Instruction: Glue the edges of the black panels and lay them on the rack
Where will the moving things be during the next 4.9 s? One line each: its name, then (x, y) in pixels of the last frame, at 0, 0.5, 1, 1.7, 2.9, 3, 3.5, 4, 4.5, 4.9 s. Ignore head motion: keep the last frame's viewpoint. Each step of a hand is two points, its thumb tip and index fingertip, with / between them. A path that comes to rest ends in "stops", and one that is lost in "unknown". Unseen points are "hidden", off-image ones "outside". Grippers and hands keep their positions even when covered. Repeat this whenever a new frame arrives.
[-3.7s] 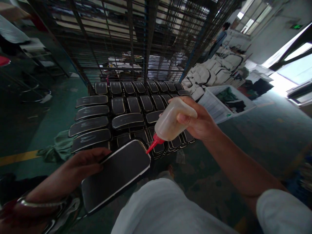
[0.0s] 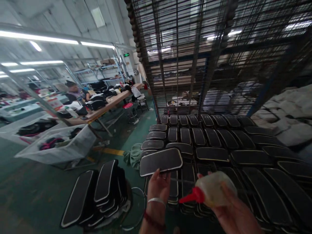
glue bottle with red nozzle: (214, 190) (234, 213) (282, 207) (300, 195) outside outside (305, 179) (297, 198) (308, 228) (298, 227)
black panel with white edging: (161, 162) (188, 170) (234, 183) (216, 186) (210, 197) (213, 199) (217, 199) (217, 197) (211, 190) (202, 180)
right hand: (220, 182)/(211, 176) (242, 199)/(223, 188) (292, 191)/(257, 183) outside/(274, 170) outside outside outside/(311, 168) outside/(298, 177) outside/(302, 195) outside/(292, 197)

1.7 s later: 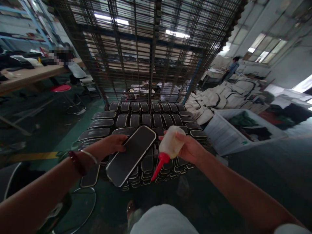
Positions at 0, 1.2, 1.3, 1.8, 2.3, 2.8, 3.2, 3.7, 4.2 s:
glue bottle with red nozzle: (170, 144) (179, 128) (180, 128) (175, 135) (168, 146) (164, 159) (162, 162) (160, 134) (162, 136)
black panel with white edging: (132, 155) (128, 166) (129, 166) (129, 165) (131, 163) (131, 160) (127, 155) (140, 154) (140, 157)
left hand: (127, 153)/(133, 139) (124, 160)/(128, 149) (126, 160)/(129, 151) (129, 157)/(131, 150) (130, 157)/(131, 150) (129, 155)/(130, 148) (125, 151)/(125, 145) (135, 153)/(134, 147) (135, 154)/(135, 148)
right hand: (174, 131)/(166, 134) (184, 123)/(183, 121) (185, 123)/(184, 121) (180, 130)/(180, 129) (173, 143)/(173, 135) (168, 159)/(168, 143) (165, 161)/(166, 147) (163, 130)/(165, 126) (162, 137)/(165, 127)

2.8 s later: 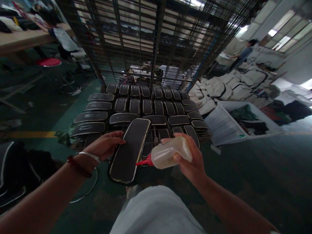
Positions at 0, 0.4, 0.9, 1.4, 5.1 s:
glue bottle with red nozzle: (169, 154) (166, 156) (164, 124) (167, 128) hidden
black panel with white edging: (130, 150) (126, 144) (140, 144) (140, 147) hidden
left hand: (128, 144)/(129, 137) (124, 140)/(123, 133) (134, 142)/(133, 135) (135, 143)/(135, 137) unknown
right hand: (174, 154)/(175, 136) (170, 156)/(171, 140) (168, 120)/(170, 116) (168, 128)/(171, 117) unknown

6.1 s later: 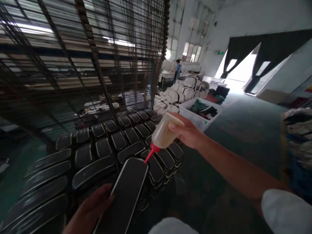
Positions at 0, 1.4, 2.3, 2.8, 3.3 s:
glue bottle with red nozzle: (165, 132) (166, 137) (164, 136) (160, 149) (155, 167)
black panel with white edging: (122, 198) (127, 213) (123, 202) (123, 201) (121, 199)
left hand: (121, 191)/(120, 188) (128, 196)/(127, 189) (122, 189)/(118, 184) (121, 189)/(117, 183) (119, 187)/(114, 182)
right hand: (168, 126)/(163, 121) (166, 132)/(164, 129) (166, 130)/(166, 130) (160, 142)/(161, 141) (156, 161)/(155, 154)

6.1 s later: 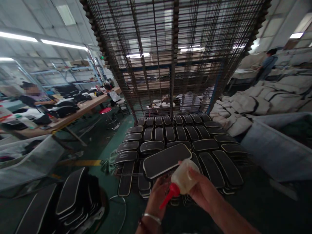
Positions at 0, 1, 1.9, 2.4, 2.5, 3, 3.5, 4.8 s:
glue bottle with red nozzle: (184, 177) (209, 139) (207, 143) (202, 148) (201, 150) (195, 164) (193, 172) (192, 148)
black panel with white edging: (167, 161) (159, 181) (159, 185) (159, 182) (160, 181) (161, 176) (159, 169) (170, 170)
left hand: (170, 182)/(167, 172) (159, 177)/(160, 161) (158, 177)/(160, 163) (161, 174)/(160, 167) (162, 173)/(160, 166) (161, 169)/(161, 161) (159, 163)/(158, 157) (166, 164)/(166, 158)
right hand: (188, 168)/(181, 165) (215, 134)/(210, 128) (211, 138)/(210, 136) (207, 143)/(205, 142) (205, 145)/(204, 143) (199, 159)/(198, 154) (196, 168)/(194, 158) (194, 149)/(196, 139)

